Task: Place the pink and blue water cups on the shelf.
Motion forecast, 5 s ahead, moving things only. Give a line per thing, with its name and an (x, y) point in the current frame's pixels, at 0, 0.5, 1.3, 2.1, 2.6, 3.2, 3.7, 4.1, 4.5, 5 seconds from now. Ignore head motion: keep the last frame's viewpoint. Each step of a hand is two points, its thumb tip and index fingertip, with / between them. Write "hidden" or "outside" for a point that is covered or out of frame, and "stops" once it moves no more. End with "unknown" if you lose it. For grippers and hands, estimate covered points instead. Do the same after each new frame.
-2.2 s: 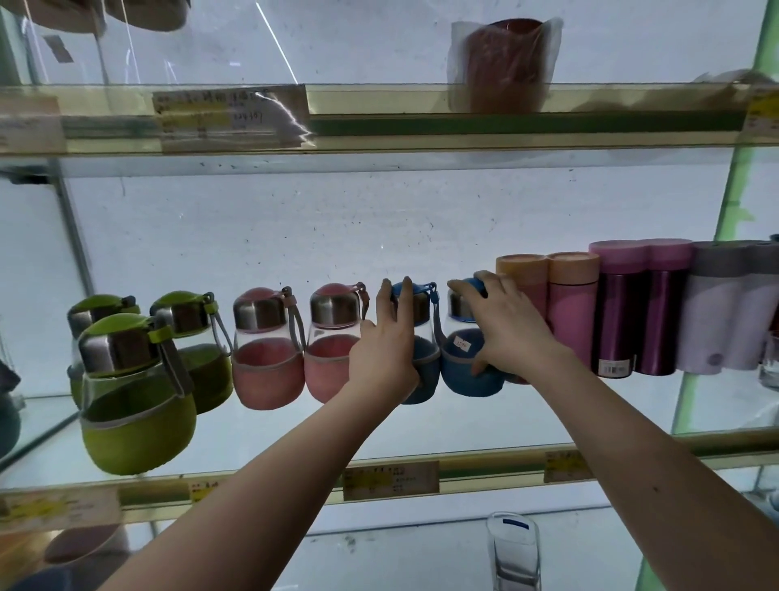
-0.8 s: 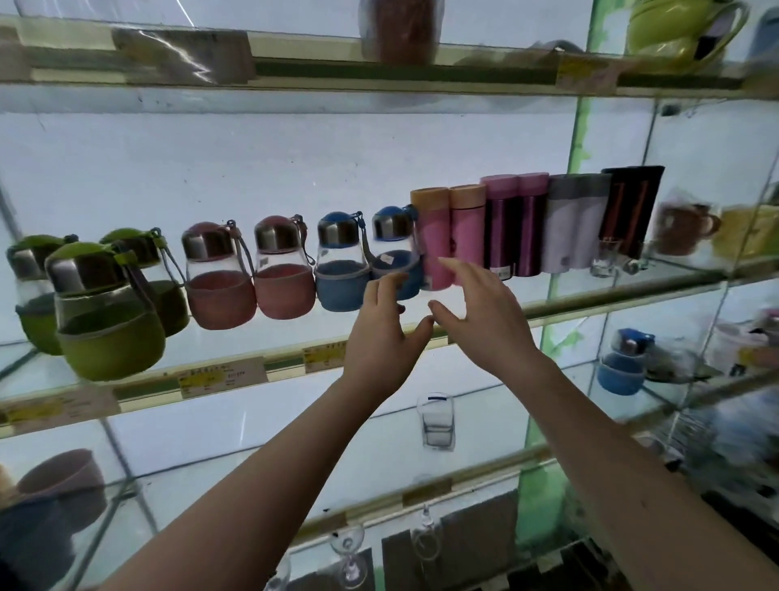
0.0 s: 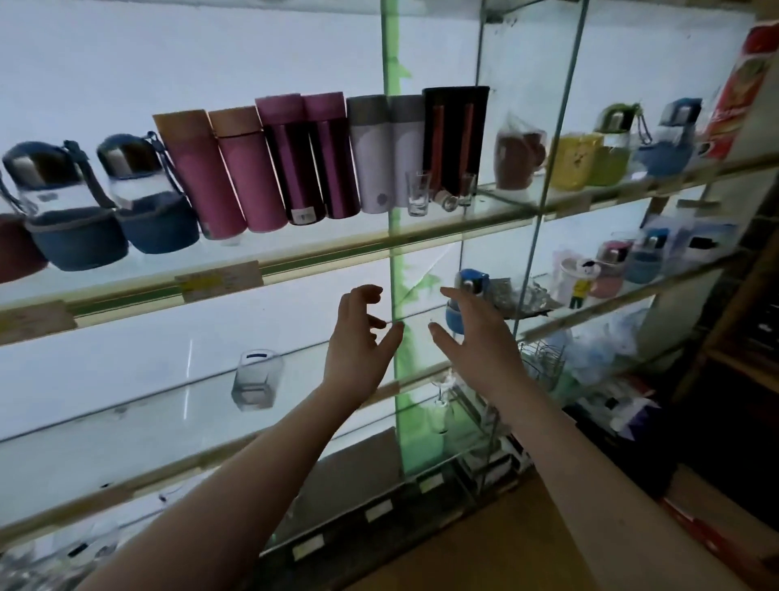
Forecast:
blue-sleeved glass water cup: (465, 299) (465, 299) (458, 305) (467, 305) (481, 327) (386, 272) (198, 179) (107, 204) (85, 227) (85, 228)
left hand: (399, 321)/(383, 292) (447, 337)/(443, 317) (453, 309)/(440, 294) (480, 312)/(459, 282) (466, 315)/(465, 304) (368, 244)/(366, 245) (130, 186)/(132, 133) (50, 201)/(18, 158) (21, 225)/outside (23, 219)/outside
right hand: (431, 320)/(441, 285) (488, 337)/(493, 313) (461, 287)/(468, 258) (463, 300)/(472, 265) (475, 325)/(491, 279) (360, 262)/(408, 189) (133, 140)/(191, 91) (24, 172)/(67, 117) (2, 196)/(45, 144) outside/(48, 148)

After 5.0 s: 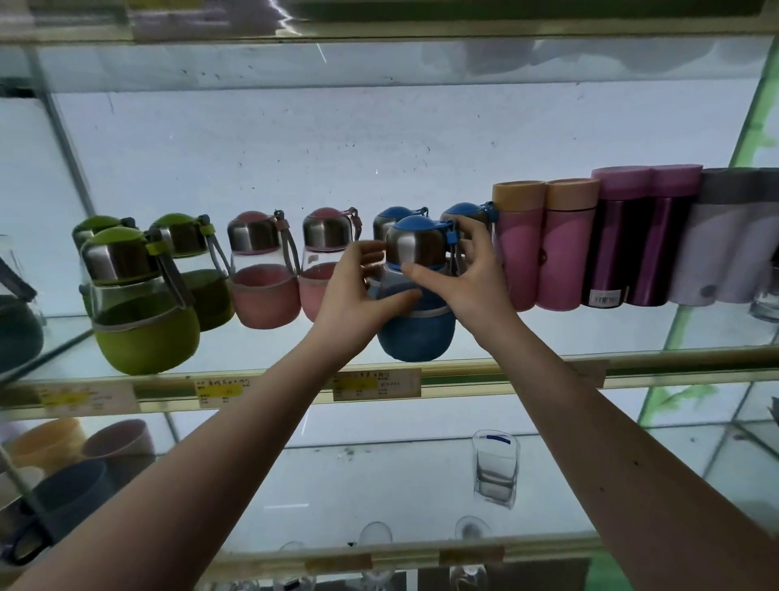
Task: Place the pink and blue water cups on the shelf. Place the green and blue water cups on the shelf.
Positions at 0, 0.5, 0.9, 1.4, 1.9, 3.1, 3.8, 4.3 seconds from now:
left hand: (424, 288)/(390, 244) (545, 231)/(517, 181) outside outside outside outside outside outside
right hand: (398, 266)/(438, 219) (569, 223)/(597, 195) outside outside outside outside outside outside

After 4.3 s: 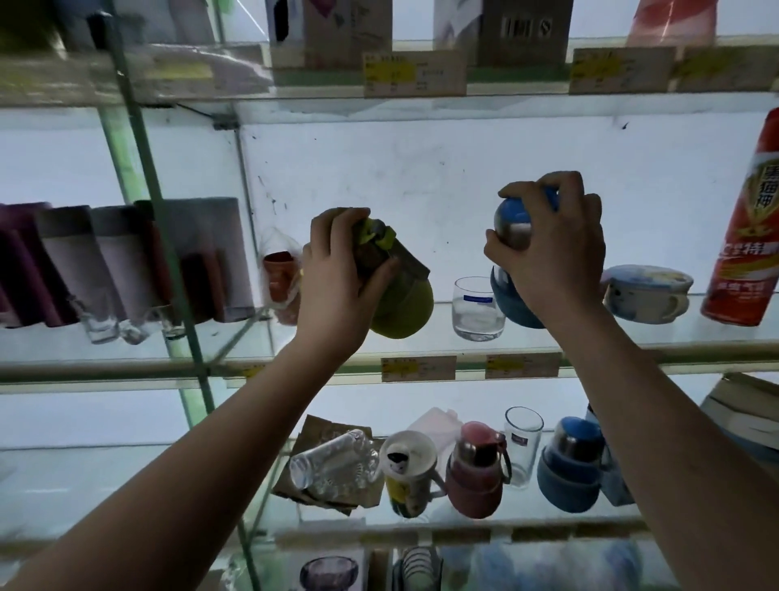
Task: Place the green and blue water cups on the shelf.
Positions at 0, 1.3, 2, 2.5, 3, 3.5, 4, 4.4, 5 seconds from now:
green-sleeved glass water cup: (389, 280) outside outside outside outside outside outside outside outside
blue-sleeved glass water cup: (521, 260) outside outside outside outside outside outside outside outside
left hand: (394, 260)/(366, 214) outside outside outside outside outside outside outside outside
right hand: (494, 232)/(506, 193) outside outside outside outside outside outside outside outside

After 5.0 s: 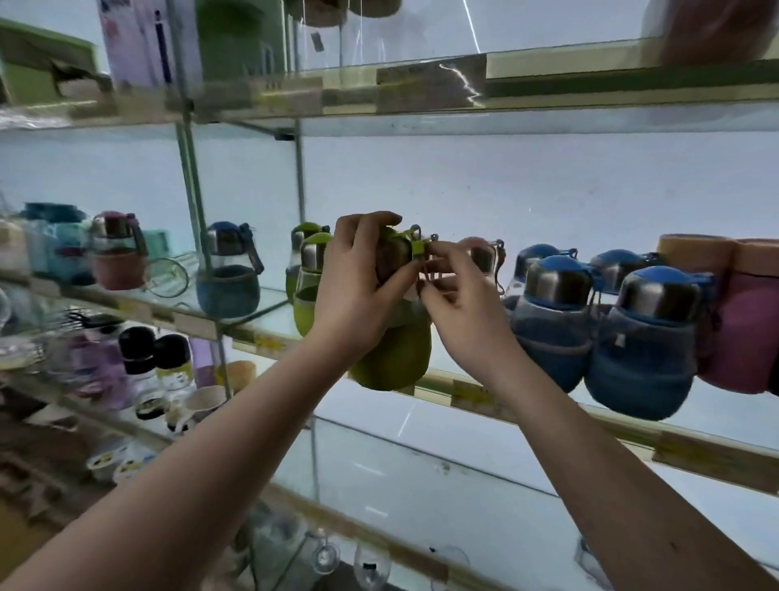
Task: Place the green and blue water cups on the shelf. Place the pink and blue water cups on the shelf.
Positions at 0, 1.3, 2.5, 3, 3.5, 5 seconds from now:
green-sleeved glass water cup: (393, 314) (274, 274) (284, 282) (272, 282) stops
green-sleeved glass water cup: (312, 286) (331, 291) (334, 290) (326, 288) stops
left hand: (420, 261)/(400, 218) (284, 241)/(278, 215) (294, 246)/(283, 207) (347, 259)/(357, 220) outside unknown
right hand: (418, 275)/(417, 239) (306, 262)/(322, 226) (302, 266)/(327, 222) (366, 273)/(402, 226) outside unknown

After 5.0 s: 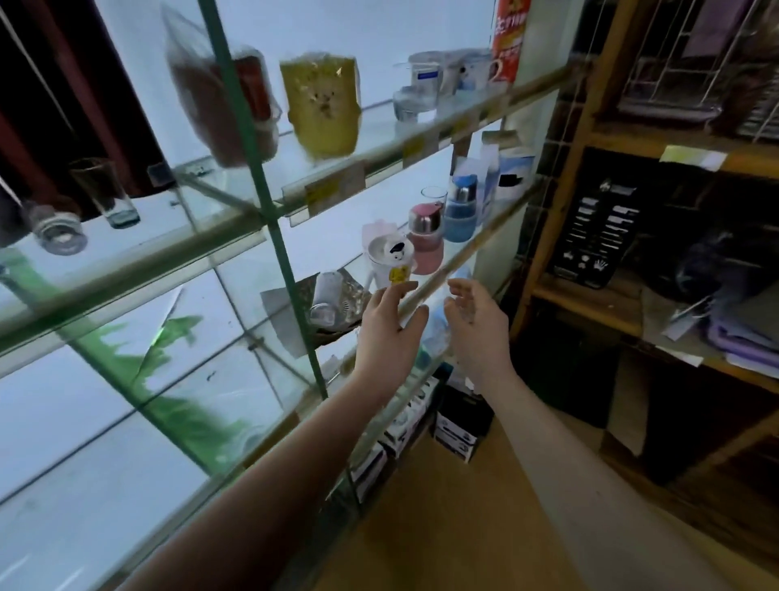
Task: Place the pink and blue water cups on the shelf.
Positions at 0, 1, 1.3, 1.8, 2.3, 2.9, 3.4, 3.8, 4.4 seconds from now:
pink-sleeved glass water cup: (425, 239) (425, 239) (429, 241) (430, 239) (437, 237) (458, 231) (392, 327) outside hidden
blue-sleeved glass water cup: (460, 208) (460, 208) (458, 208) (453, 215) (463, 217) (476, 216) (415, 281) (190, 558) hidden
left hand: (422, 302)/(418, 279) (448, 210)/(411, 189) (438, 222)/(412, 206) (439, 221)/(414, 206) (450, 226)/(425, 208) (469, 217)/(433, 197) (424, 302)/(339, 278) unknown
right hand: (448, 296)/(447, 278) (487, 200)/(483, 192) (472, 191)/(471, 173) (459, 199)/(452, 182) (467, 211)/(465, 192) (480, 196)/(475, 171) (421, 267)/(401, 216) outside unknown

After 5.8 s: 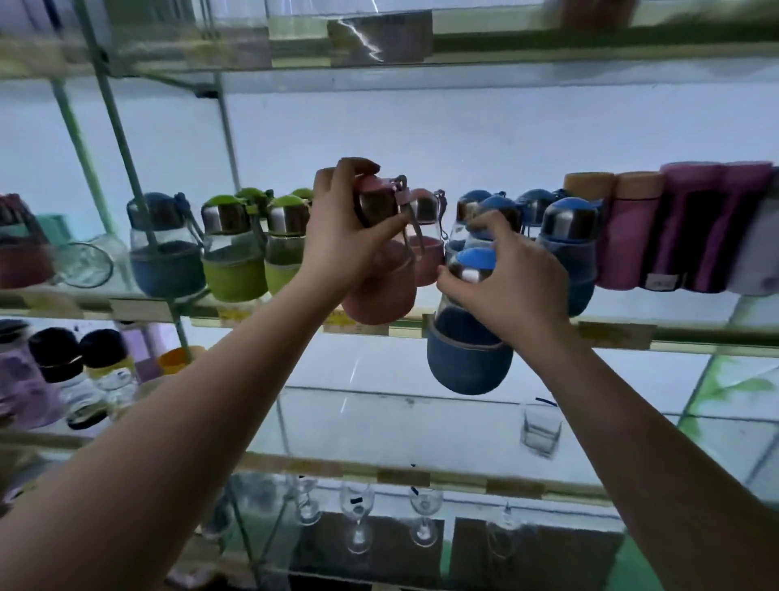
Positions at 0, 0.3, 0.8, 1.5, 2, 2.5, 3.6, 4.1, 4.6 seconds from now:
blue-sleeved glass water cup: (570, 253) (570, 253) (570, 253) (570, 253) (570, 253) (563, 268) stops
pink-sleeved glass water cup: (380, 252) (396, 251) (421, 253) (432, 256) (420, 254) stops
blue-sleeved glass water cup: (470, 323) (472, 327) (486, 310) (490, 310) (568, 300) (686, 256) (637, 259) stops
left hand: (405, 214)/(373, 171) (416, 214)/(391, 178) (440, 223)/(418, 190) (452, 226)/(428, 189) (543, 189)/(522, 150) (615, 231)/(597, 191) (592, 224)/(594, 195) (590, 227)/(590, 198) (606, 225)/(595, 186)
right hand: (436, 262)/(467, 223) (447, 265)/(475, 235) (458, 249)/(488, 225) (466, 250)/(495, 237) (541, 236)/(565, 224) (671, 188)/(696, 176) (615, 213)/(626, 202) stops

